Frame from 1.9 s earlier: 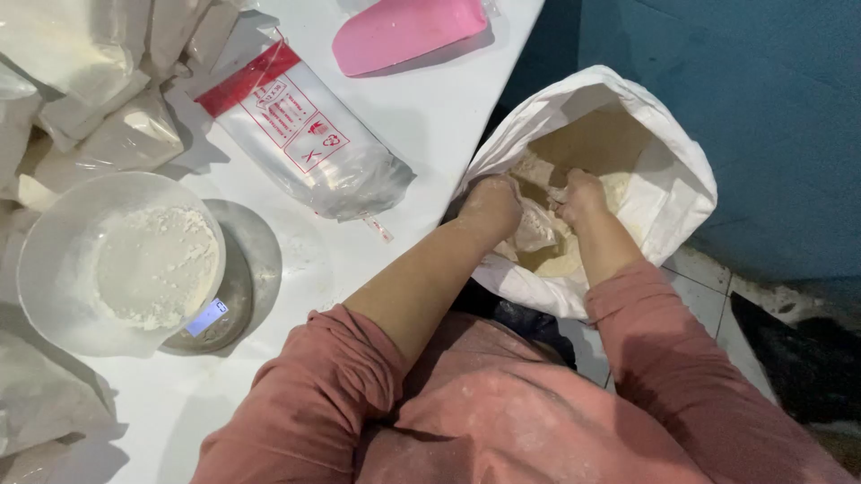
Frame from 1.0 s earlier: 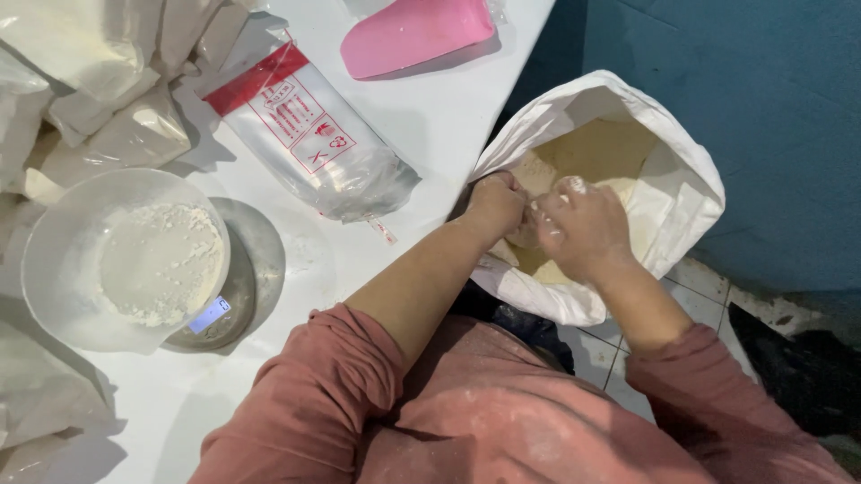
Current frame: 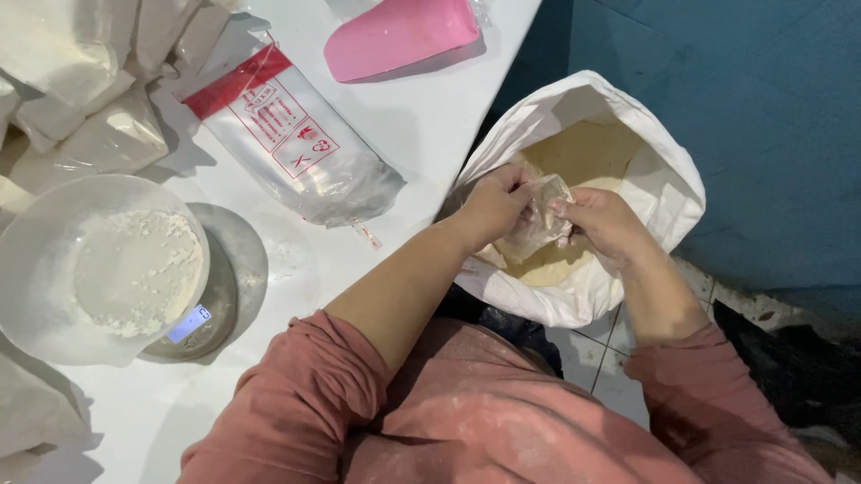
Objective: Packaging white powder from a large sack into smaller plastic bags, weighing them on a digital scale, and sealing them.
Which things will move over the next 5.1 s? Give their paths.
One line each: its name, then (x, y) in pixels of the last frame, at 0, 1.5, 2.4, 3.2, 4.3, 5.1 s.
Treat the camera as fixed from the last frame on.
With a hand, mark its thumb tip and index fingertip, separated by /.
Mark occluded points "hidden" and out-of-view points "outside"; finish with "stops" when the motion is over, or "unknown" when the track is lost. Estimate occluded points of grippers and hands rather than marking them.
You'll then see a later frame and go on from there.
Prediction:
clear plastic bag of white powder: (537, 219) (607, 197) (603, 191) (636, 163) outside (8, 247)
left hand: (525, 188)/(531, 195) (564, 232)/(566, 185) (562, 235)/(557, 179) (548, 147)/(563, 161) outside outside
right hand: (552, 206)/(554, 213) (699, 137)/(634, 168) (691, 105)/(632, 149) (808, 31)/(681, 124) unknown

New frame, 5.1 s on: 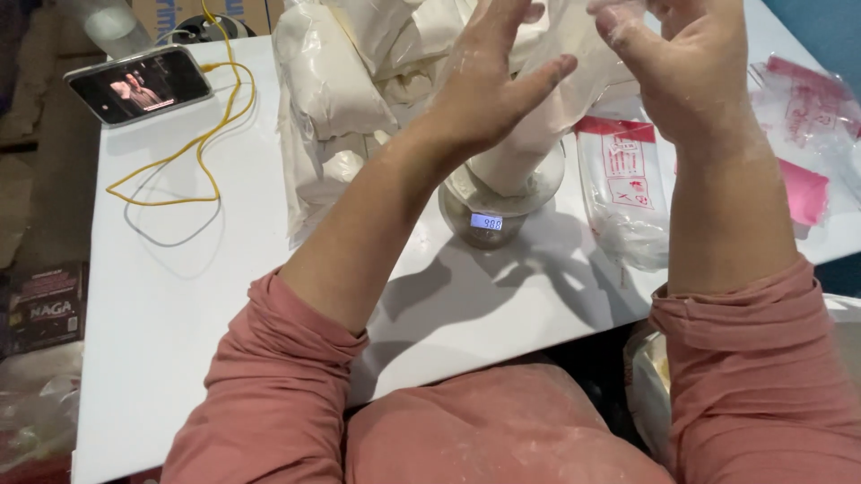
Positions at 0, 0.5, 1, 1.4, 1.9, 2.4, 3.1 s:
left hand: (568, 62)/outside (567, 13)/(567, 8) (596, 69)/outside (483, 82)/(447, 21) (491, 91)/(467, 40) (716, 260)/(748, 177) (807, 386)/(830, 349)

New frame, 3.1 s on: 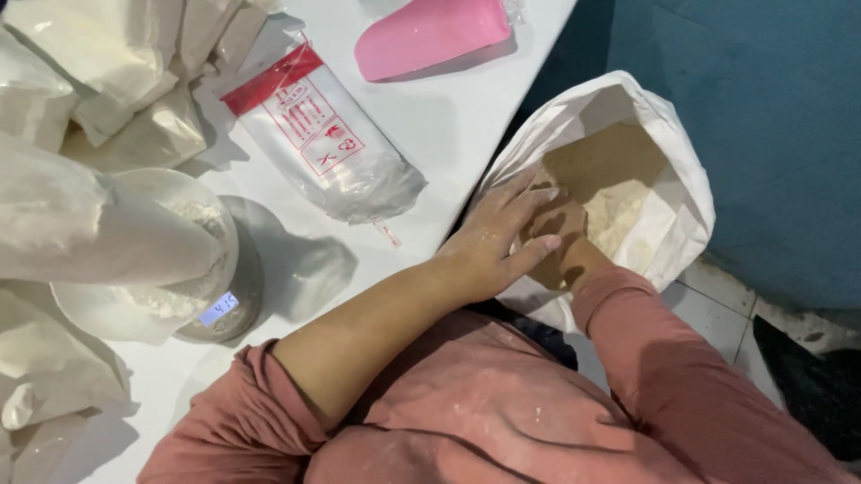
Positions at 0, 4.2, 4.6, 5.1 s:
clear plastic scoop: hidden outside (582, 189) (555, 191)
left hand: (554, 247)/(551, 193) (210, 471)/(50, 281) (432, 294)/(430, 169) (548, 242)/(548, 160)
right hand: (538, 218)/(539, 181) outside (591, 158)/(576, 168) (536, 175)/(528, 176)

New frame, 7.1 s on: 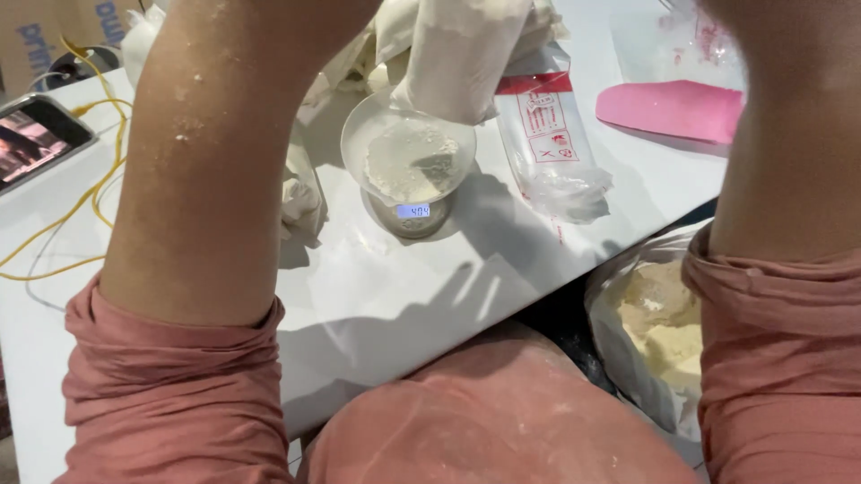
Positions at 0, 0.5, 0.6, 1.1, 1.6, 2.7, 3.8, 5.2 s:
clear plastic bag of white powder: (460, 54) (563, 178) (543, 188) (538, 184) (535, 187) (544, 190) (545, 205) (546, 217)
left hand: (461, 26)/(443, 49) (576, 39)/(532, 70) (559, 113)/(525, 118) (525, 105)/(499, 118) (544, 123)/(503, 150) (562, 137)/(562, 112) (559, 175)/(589, 126) (561, 201)/(586, 196)

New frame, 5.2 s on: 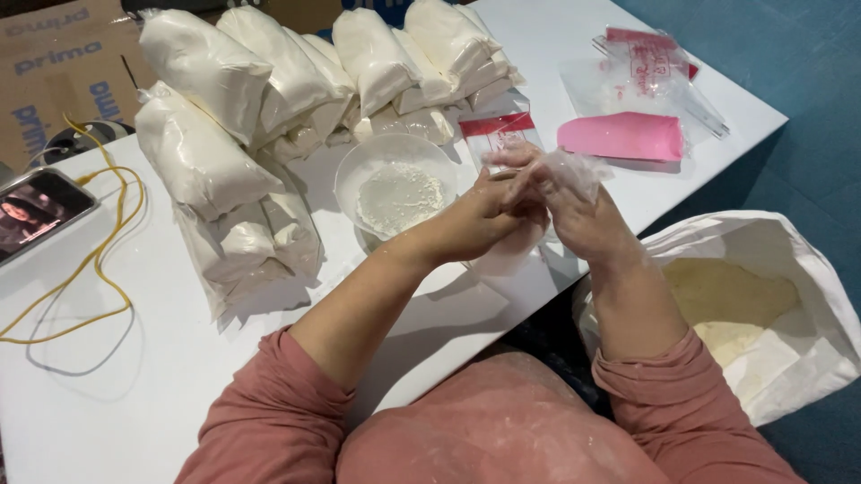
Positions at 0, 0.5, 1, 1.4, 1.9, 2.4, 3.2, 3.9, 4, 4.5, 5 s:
clear plastic bag of white powder: (518, 235) (517, 235) (515, 237) (520, 235) (517, 233) (522, 234) (514, 248) (504, 248) stops
left hand: (528, 219)/(548, 213) (533, 203)/(529, 208) (524, 197)/(519, 212) (536, 209)/(548, 201) (530, 199)/(545, 199) (536, 212)/(557, 188) (543, 216)/(556, 209) (528, 203)/(530, 213) (527, 201)/(531, 211) (536, 213)/(557, 198) (536, 198)/(532, 214)
right hand: (514, 174)/(503, 200) (599, 137)/(570, 185) (544, 169)/(528, 176) (566, 145)/(527, 186) (556, 153)/(522, 171) (582, 149)/(557, 176) (602, 154)/(578, 192) (558, 154)/(540, 166) (504, 198)/(515, 161) (575, 156)/(538, 198) (593, 142)/(560, 178)

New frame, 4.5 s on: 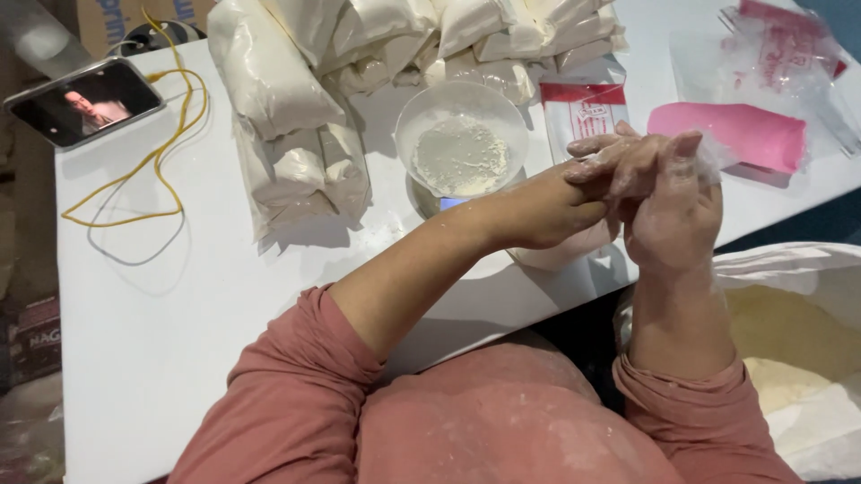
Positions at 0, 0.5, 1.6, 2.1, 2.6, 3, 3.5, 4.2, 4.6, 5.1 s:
clear plastic bag of white powder: (572, 239) (567, 238) (580, 230) (568, 220) (578, 230) (569, 225) (589, 232) (569, 236) (584, 226) (569, 224)
left hand: (610, 201)/(638, 189) (617, 184)/(606, 202) (610, 218)/(613, 212) (604, 194)/(607, 205) (613, 186)/(611, 189) (600, 179)/(613, 188) (613, 219)/(609, 231) (604, 206)/(616, 217) (607, 205)/(615, 218) (605, 196)/(621, 210)
right hand: (691, 142)/(626, 184) (712, 130)/(655, 166) (626, 216)/(652, 223) (625, 180)/(616, 185) (612, 214)/(617, 225) (677, 177)/(667, 195) (675, 177)/(675, 191) (653, 161)/(615, 193) (699, 153)/(648, 183) (621, 213)/(627, 221)

